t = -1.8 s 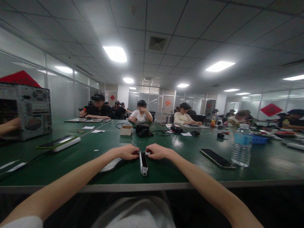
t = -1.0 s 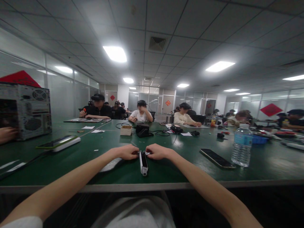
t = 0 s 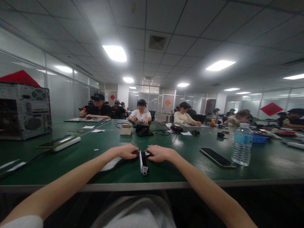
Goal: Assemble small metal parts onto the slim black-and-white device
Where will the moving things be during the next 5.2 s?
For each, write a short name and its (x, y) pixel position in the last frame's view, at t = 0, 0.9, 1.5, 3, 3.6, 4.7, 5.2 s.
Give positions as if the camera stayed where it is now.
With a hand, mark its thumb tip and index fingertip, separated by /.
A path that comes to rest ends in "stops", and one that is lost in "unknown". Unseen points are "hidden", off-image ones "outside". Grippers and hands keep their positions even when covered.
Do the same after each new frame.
small metal hinge bracket: (147, 154) (147, 154) (147, 154) (147, 153) (147, 151) (150, 147) (143, 147)
left hand: (135, 156)/(135, 157) (136, 156)/(135, 157) (136, 156)/(135, 157) (138, 157)/(135, 157) (138, 157)/(136, 157) (137, 156)/(135, 156) (142, 152)/(141, 150)
right hand: (149, 159)/(148, 155) (148, 159)/(148, 155) (148, 159)/(148, 156) (149, 155)/(147, 154) (149, 153)/(147, 153) (151, 150)/(151, 150) (144, 149)/(143, 149)

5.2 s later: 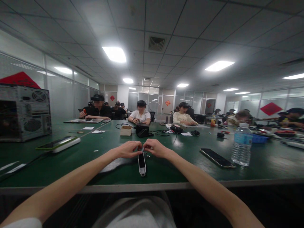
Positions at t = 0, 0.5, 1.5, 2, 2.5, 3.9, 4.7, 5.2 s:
left hand: (142, 153)/(141, 151) (142, 151)/(140, 149) (138, 151)/(138, 150) (138, 152)/(138, 153) (139, 152)/(138, 154) stops
right hand: (144, 150)/(143, 150) (144, 148)/(143, 147) (147, 156)/(145, 155) stops

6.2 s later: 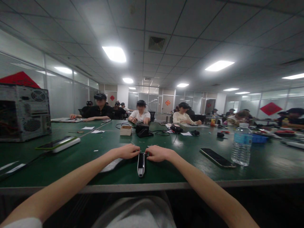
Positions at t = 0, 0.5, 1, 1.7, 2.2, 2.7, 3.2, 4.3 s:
slim black-and-white device: (141, 163) (141, 163) (141, 164) (143, 159) (141, 153) (140, 148) (141, 150) (142, 152)
left hand: (140, 153)/(137, 156) (140, 153)/(137, 156) (140, 153)/(138, 156) (140, 145)/(137, 153) unknown
right hand: (148, 159)/(147, 156) (148, 159)/(147, 157) (145, 156)/(146, 156) (147, 147)/(145, 150) unknown

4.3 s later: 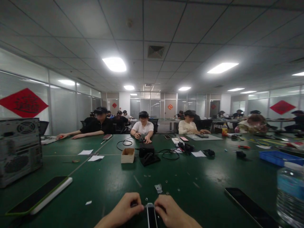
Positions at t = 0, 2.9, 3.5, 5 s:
slim black-and-white device: (152, 217) (154, 220) outside outside
left hand: (143, 208)/(138, 211) (139, 205)/(138, 210) (141, 206)/(145, 209) (140, 216)/(142, 215)
right hand: (157, 209)/(154, 212) (156, 209)/(155, 206) (156, 208)/(154, 211) (155, 210)/(154, 215)

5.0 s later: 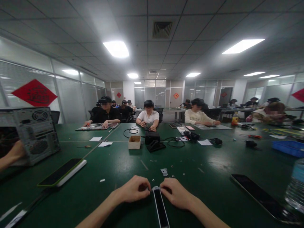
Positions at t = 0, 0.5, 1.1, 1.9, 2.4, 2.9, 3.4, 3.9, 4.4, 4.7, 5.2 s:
left hand: (149, 194)/(150, 193) (149, 196)/(151, 192) (145, 189)/(148, 188) (147, 188)/(148, 183) (146, 187)/(149, 189) (150, 192)/(151, 187) (150, 189)/(150, 189) (148, 193)/(151, 188) (145, 194)/(147, 187) (144, 191)/(148, 184) (151, 194)/(158, 181)
right hand: (161, 190)/(161, 193) (161, 189)/(160, 193) (162, 190)/(160, 192) (162, 190)/(160, 191) (162, 189)/(160, 191) (163, 189)/(161, 191) (163, 189)/(161, 191) (162, 189)/(161, 191) (162, 189)/(161, 191) (161, 191)/(159, 191) (171, 183)/(170, 184)

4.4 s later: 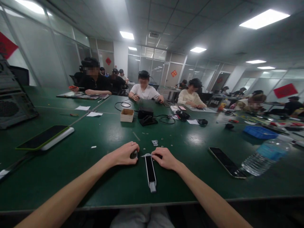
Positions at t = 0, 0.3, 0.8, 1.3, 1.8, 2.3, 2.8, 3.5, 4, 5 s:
left hand: (136, 160)/(138, 155) (135, 158)/(139, 153) (141, 160)/(148, 150) (138, 159)/(145, 150) (137, 153)/(141, 152) (137, 151)/(140, 153) (139, 152)/(141, 153) (140, 154)/(141, 156) (143, 157)/(142, 159) (141, 151)/(141, 153)
right hand: (152, 157)/(151, 158) (151, 158)/(148, 158) (161, 152)/(160, 153) (155, 162)/(154, 159) (157, 155)/(157, 156) (157, 158)/(155, 158) (155, 154)/(152, 156) (154, 157)/(152, 157) stops

